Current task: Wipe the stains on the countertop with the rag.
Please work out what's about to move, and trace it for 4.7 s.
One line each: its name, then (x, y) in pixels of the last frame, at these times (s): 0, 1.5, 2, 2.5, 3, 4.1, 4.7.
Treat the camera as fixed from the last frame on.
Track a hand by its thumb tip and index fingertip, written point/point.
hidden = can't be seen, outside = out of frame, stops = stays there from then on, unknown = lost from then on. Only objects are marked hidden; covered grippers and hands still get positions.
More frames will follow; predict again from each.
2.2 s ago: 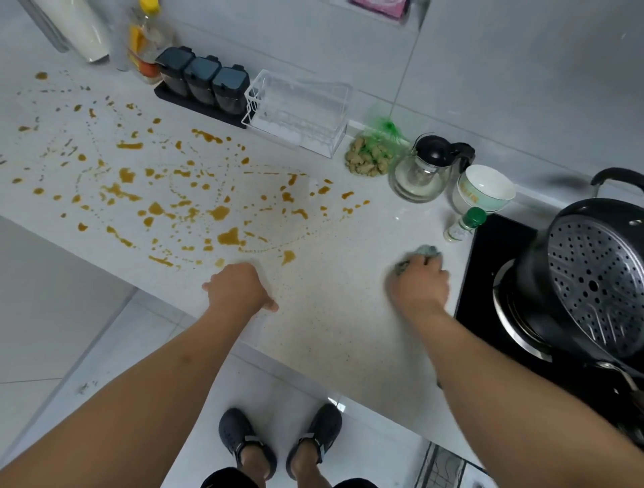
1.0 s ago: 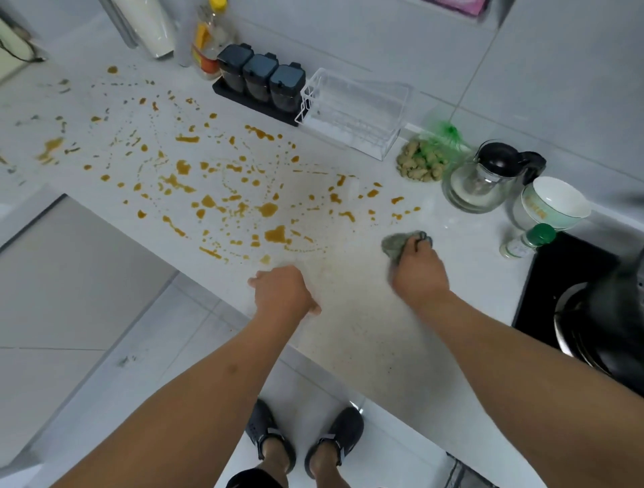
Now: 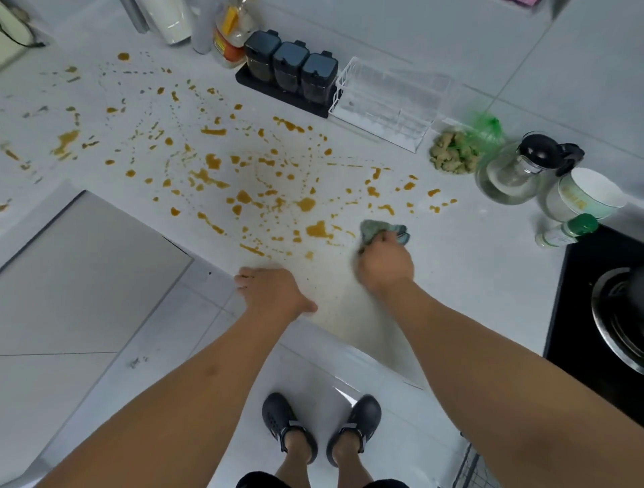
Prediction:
green-grey cleaning rag: (379, 231) (470, 223) (425, 211) (411, 207) (405, 205) (427, 220) (368, 237)
left hand: (316, 307)/(269, 285) (372, 273)/(354, 258) (389, 298)/(378, 235) (394, 299)/(381, 233) (394, 298)/(382, 233) (389, 299)/(379, 236) (386, 290)/(375, 235)
right hand: (372, 252)/(374, 250) (465, 241)/(472, 226) (436, 237)/(432, 226) (425, 229)/(418, 215) (415, 230)/(409, 211) (440, 249)/(431, 227) (373, 286)/(364, 270)

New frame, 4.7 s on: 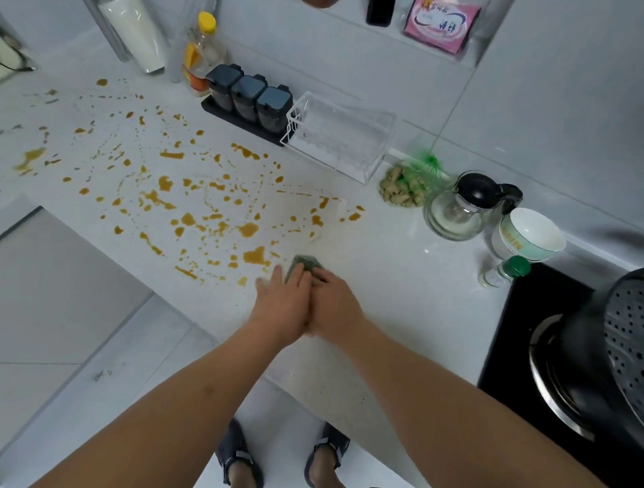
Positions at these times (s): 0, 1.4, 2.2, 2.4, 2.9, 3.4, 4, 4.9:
green-grey cleaning rag: (304, 266) (250, 309) (309, 292) (356, 261) (349, 201) (355, 206) (350, 210) (278, 251)
left hand: (314, 322)/(308, 265) (220, 343)/(202, 321) (251, 315)/(215, 287) (250, 308)/(210, 296) (253, 324)/(199, 295) (254, 325)/(206, 304) stops
right hand: (302, 317)/(299, 299) (251, 350)/(250, 322) (305, 323)/(309, 302) (353, 281)/(356, 262) (348, 218)/(348, 220) (355, 223)/(353, 209) (355, 220)/(350, 214) (287, 276)/(279, 259)

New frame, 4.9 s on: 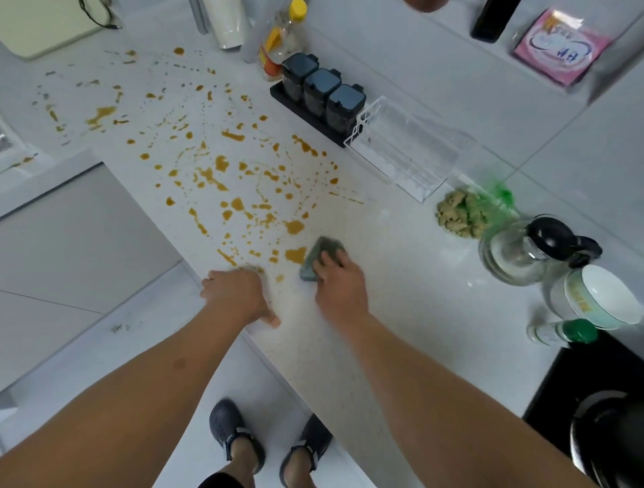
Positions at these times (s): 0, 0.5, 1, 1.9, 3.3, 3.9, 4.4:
green-grey cleaning rag: (320, 256) (394, 236) (388, 263) (434, 234) (336, 294) (272, 271) (404, 337)
left hand: (288, 325)/(240, 294) (284, 326)/(239, 295) (284, 326)/(240, 293) (285, 327)/(240, 294) (284, 325)/(242, 302) (187, 265)/(162, 219) (211, 276)/(175, 221)
right hand: (325, 283)/(319, 264) (387, 256)/(390, 243) (394, 280)/(380, 270) (435, 249)/(443, 239) (339, 313)/(351, 300) (259, 293)/(285, 269) (387, 352)/(412, 354)

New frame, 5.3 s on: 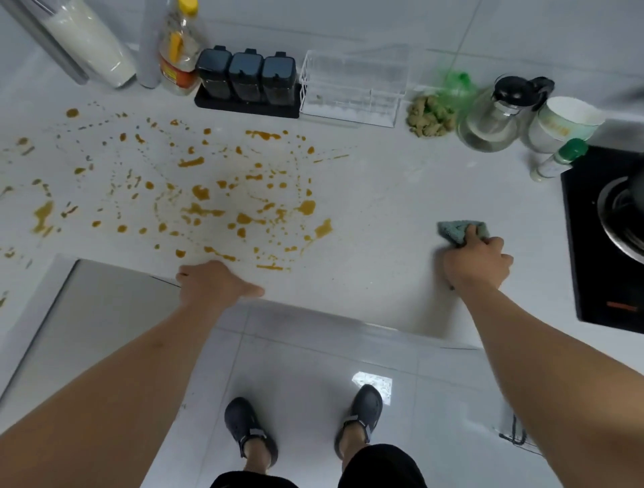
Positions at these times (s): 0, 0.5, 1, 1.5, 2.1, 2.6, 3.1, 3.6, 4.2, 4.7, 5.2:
green-grey cleaning rag: (460, 231) (307, 276) (236, 256) (256, 248) (181, 238) (297, 254) (179, 257) (286, 246) (336, 251) (349, 249) (311, 229)
left hand: (271, 289)/(216, 286) (227, 289)/(189, 297) (181, 279)/(148, 269) (184, 280)/(154, 265) (177, 274)/(156, 269) (183, 279)/(153, 268) (187, 281)/(155, 271) (184, 280)/(151, 277) (184, 279)/(153, 269) (176, 280)/(124, 253) (241, 283)/(185, 264)
right hand: (461, 252)/(471, 228) (317, 303)/(317, 268) (238, 279)/(253, 248) (253, 272)/(271, 243) (174, 258)/(183, 241) (296, 281)/(298, 267) (193, 271)/(197, 269) (278, 274)/(288, 256) (336, 266)/(345, 245) (357, 265)/(354, 244) (312, 251)/(316, 235)

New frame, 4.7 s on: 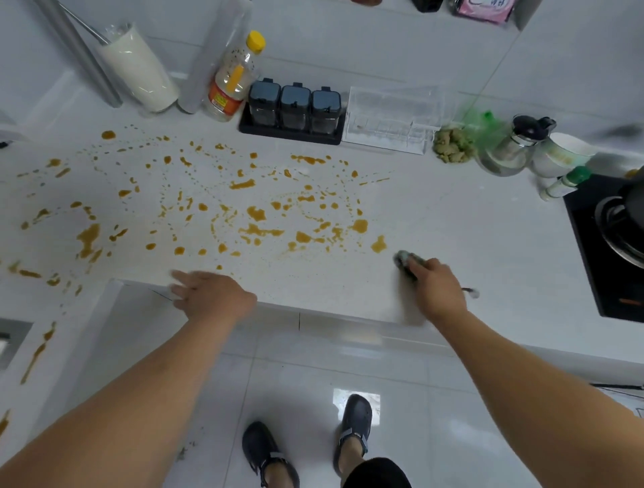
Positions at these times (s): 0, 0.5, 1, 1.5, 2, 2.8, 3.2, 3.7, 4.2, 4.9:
green-grey cleaning rag: (406, 263) (369, 246) (383, 235) (452, 221) (331, 278) (376, 246) (363, 213) (375, 205) (414, 205) (429, 200)
left hand: (247, 299)/(191, 274) (312, 299)/(248, 284) (316, 299)/(257, 297) (315, 298)/(256, 298) unknown
right hand: (418, 277)/(410, 258) (375, 265)/(372, 251) (389, 254)/(385, 237) (455, 233)/(456, 221) (358, 306)/(340, 284) (396, 267)/(385, 258) (366, 234)/(362, 229) (378, 228)/(371, 220) (416, 222)/(413, 217) (434, 215)/(432, 212)

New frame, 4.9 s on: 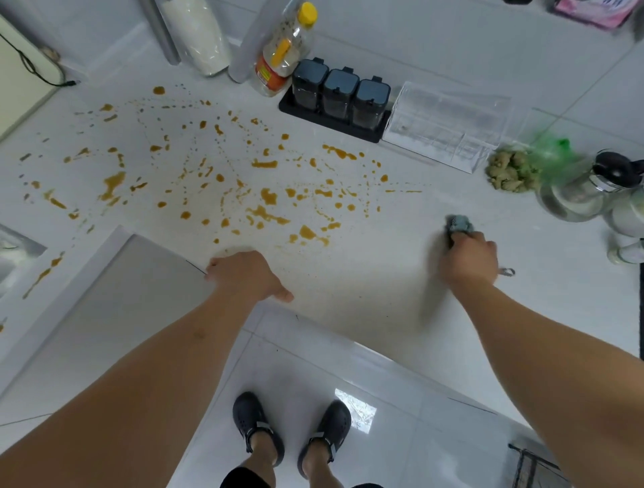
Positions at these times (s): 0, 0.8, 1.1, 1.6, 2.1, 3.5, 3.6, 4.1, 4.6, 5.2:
green-grey cleaning rag: (459, 226) (457, 252) (498, 221) (404, 259) (362, 254) (366, 279) (376, 275) (250, 251) (237, 230) (284, 252)
left hand: (295, 299)/(249, 278) (318, 285)/(286, 268) (348, 298)/(307, 281) (350, 297)/(310, 278) (348, 288)/(309, 279) (200, 276)/(202, 274) (197, 275)/(206, 268) (169, 251)/(157, 251) (149, 260)/(155, 242) (139, 257)/(161, 234)
right hand: (459, 245)/(459, 241) (463, 284)/(456, 267) (499, 248)/(497, 232) (425, 290)/(401, 258) (369, 290)/(361, 281) (368, 309)/(379, 287) (364, 312)/(363, 279) (239, 282)/(246, 254) (222, 270)/(241, 234) (276, 287)/(281, 262)

